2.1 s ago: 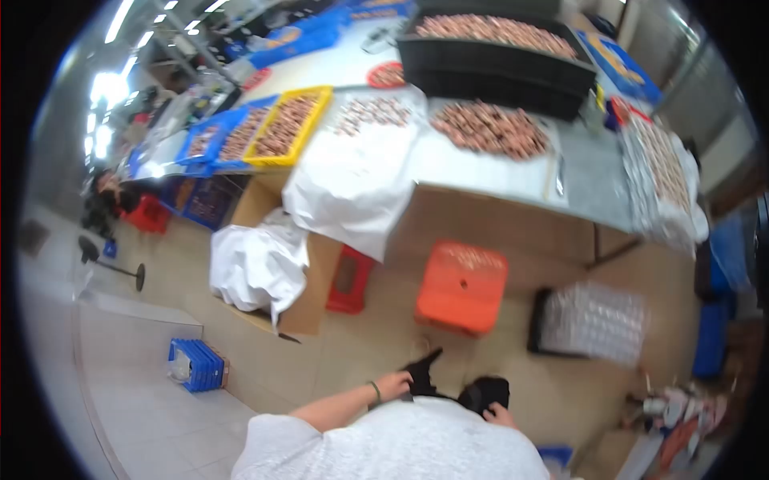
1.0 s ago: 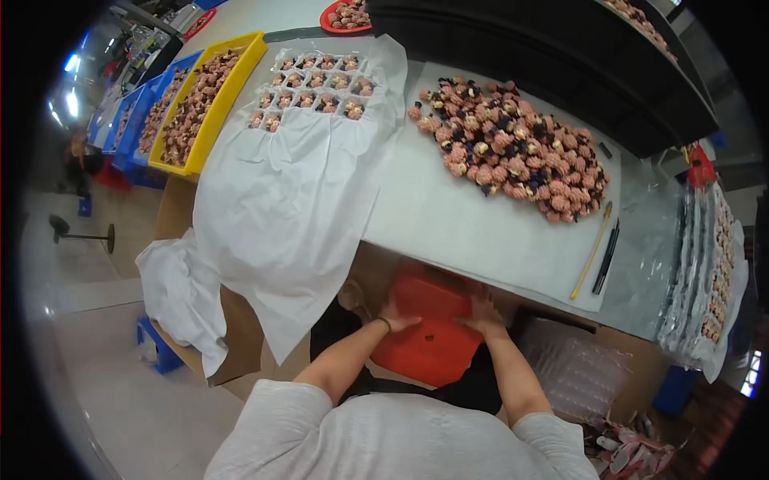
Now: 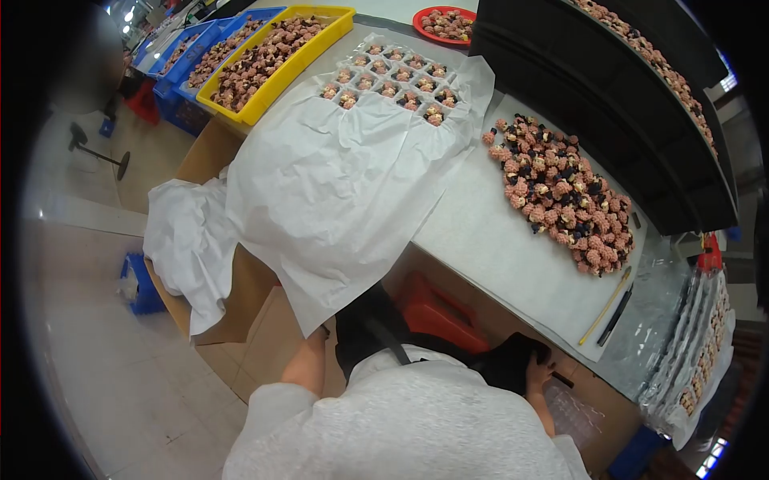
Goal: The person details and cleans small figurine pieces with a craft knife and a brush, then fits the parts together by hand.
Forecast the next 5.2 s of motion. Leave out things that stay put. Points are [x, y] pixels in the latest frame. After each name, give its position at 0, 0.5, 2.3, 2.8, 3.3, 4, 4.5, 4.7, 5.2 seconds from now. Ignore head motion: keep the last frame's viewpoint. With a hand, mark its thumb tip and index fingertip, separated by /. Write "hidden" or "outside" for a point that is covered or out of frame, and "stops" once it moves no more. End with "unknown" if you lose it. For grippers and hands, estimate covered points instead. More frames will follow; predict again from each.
black craft knife: [615, 316] [615, 316] [615, 316] [615, 316] [615, 316] [624, 308] [623, 301] [624, 299] [629, 297]
left hand: [330, 291]/[326, 283] [344, 303]/[335, 286] unknown

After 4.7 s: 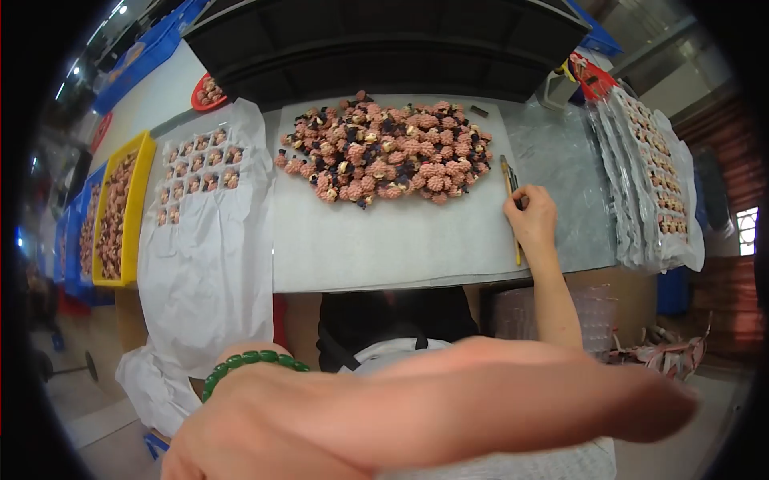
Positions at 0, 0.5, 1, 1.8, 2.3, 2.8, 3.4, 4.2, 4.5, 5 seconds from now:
left hand: outside outside outside/[534, 397] outside unknown
right hand: [511, 202]/[517, 200] [514, 191]/[521, 186] [509, 172]/[524, 156] unknown

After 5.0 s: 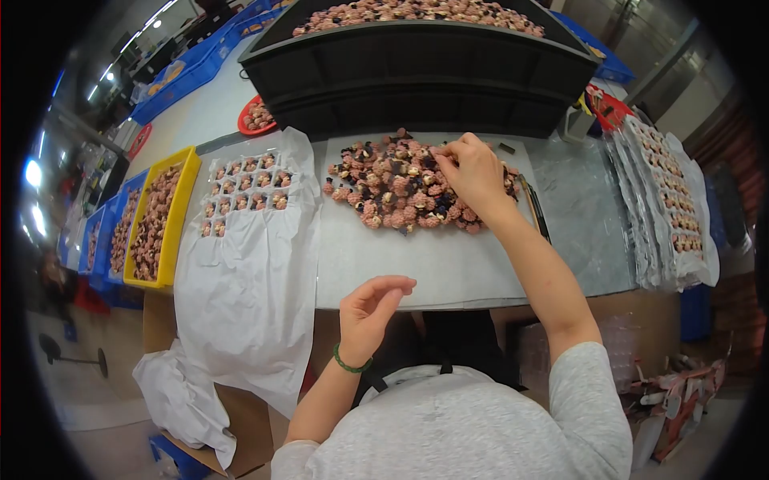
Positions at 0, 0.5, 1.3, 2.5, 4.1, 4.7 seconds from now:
black craft knife: [538, 214] [538, 214] [548, 212] [439, 267] stops
small pink and navy figurine: [440, 156] [433, 250] [421, 251] [419, 262] stops
left hand: [399, 294]/[406, 279] [423, 259]/[423, 241] [411, 257]/[416, 241] [405, 256]/[420, 245] stops
right hand: [443, 158]/[447, 153] [463, 246]/[463, 234] [549, 212]/[549, 189] [450, 274]/[428, 253] [446, 278]/[427, 261] [445, 278]/[427, 263]

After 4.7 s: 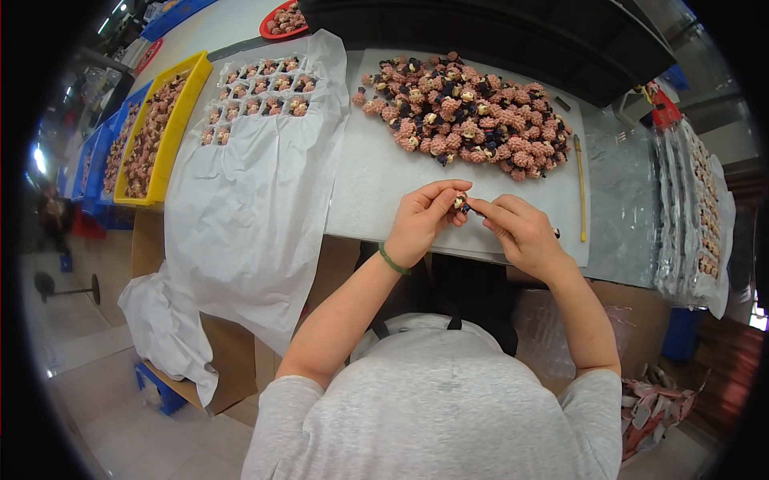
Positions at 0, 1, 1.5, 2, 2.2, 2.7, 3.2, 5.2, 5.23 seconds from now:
black craft knife: [481, 214] [482, 217] [480, 217] [483, 218] [490, 217] [494, 206] [491, 211] [512, 224] [512, 224]
right hand: [488, 225]/[473, 203] [489, 229]/[473, 202] [488, 229]/[472, 203] [489, 227]/[473, 204] [488, 222]/[474, 203] [493, 214]/[491, 203] stops

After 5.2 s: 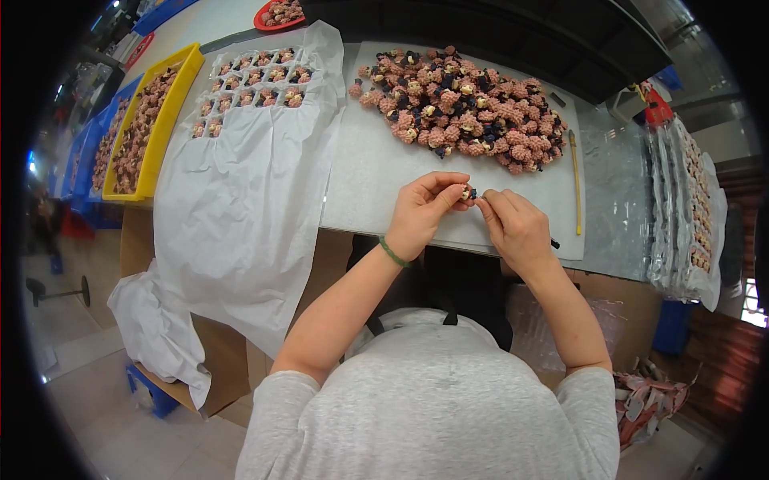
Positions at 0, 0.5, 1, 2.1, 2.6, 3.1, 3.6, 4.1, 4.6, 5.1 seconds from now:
black craft knife: [512, 216] [513, 216] [513, 216] [513, 217] [517, 222] [504, 203] [524, 200] [525, 203] [523, 200] [522, 197]
left hand: [456, 189]/[466, 178] [456, 190]/[466, 179] [457, 191]/[465, 179] [458, 191]/[466, 180] [457, 189]/[466, 179] [454, 185]/[468, 179] [454, 186]/[462, 179] [466, 208]/[469, 178] stops
right hand: [482, 203]/[488, 199] [482, 204]/[488, 199] [481, 204]/[489, 200] [482, 204]/[489, 199] [481, 219]/[490, 212] [494, 204]/[502, 192] [489, 203]/[490, 191] [494, 202]/[495, 190] [487, 210]/[491, 197] [483, 210]/[491, 195]

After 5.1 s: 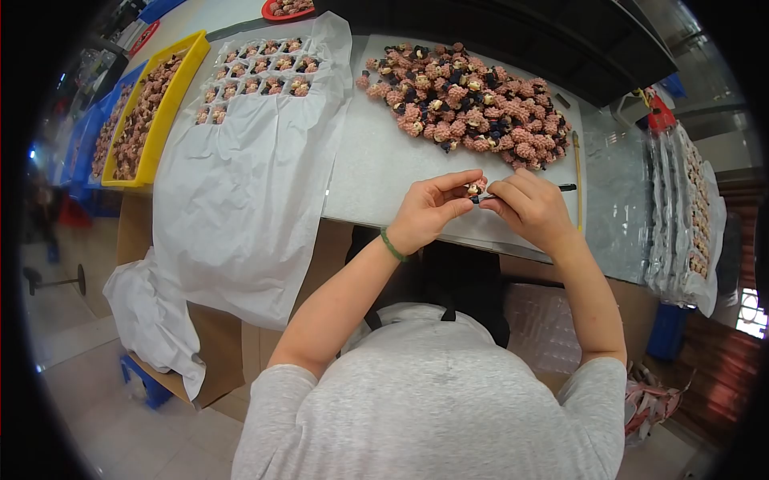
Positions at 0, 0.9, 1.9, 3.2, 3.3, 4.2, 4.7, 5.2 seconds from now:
black craft knife: [526, 193] [527, 192] hidden [543, 201] [538, 201] [510, 204] [500, 202] [523, 220]

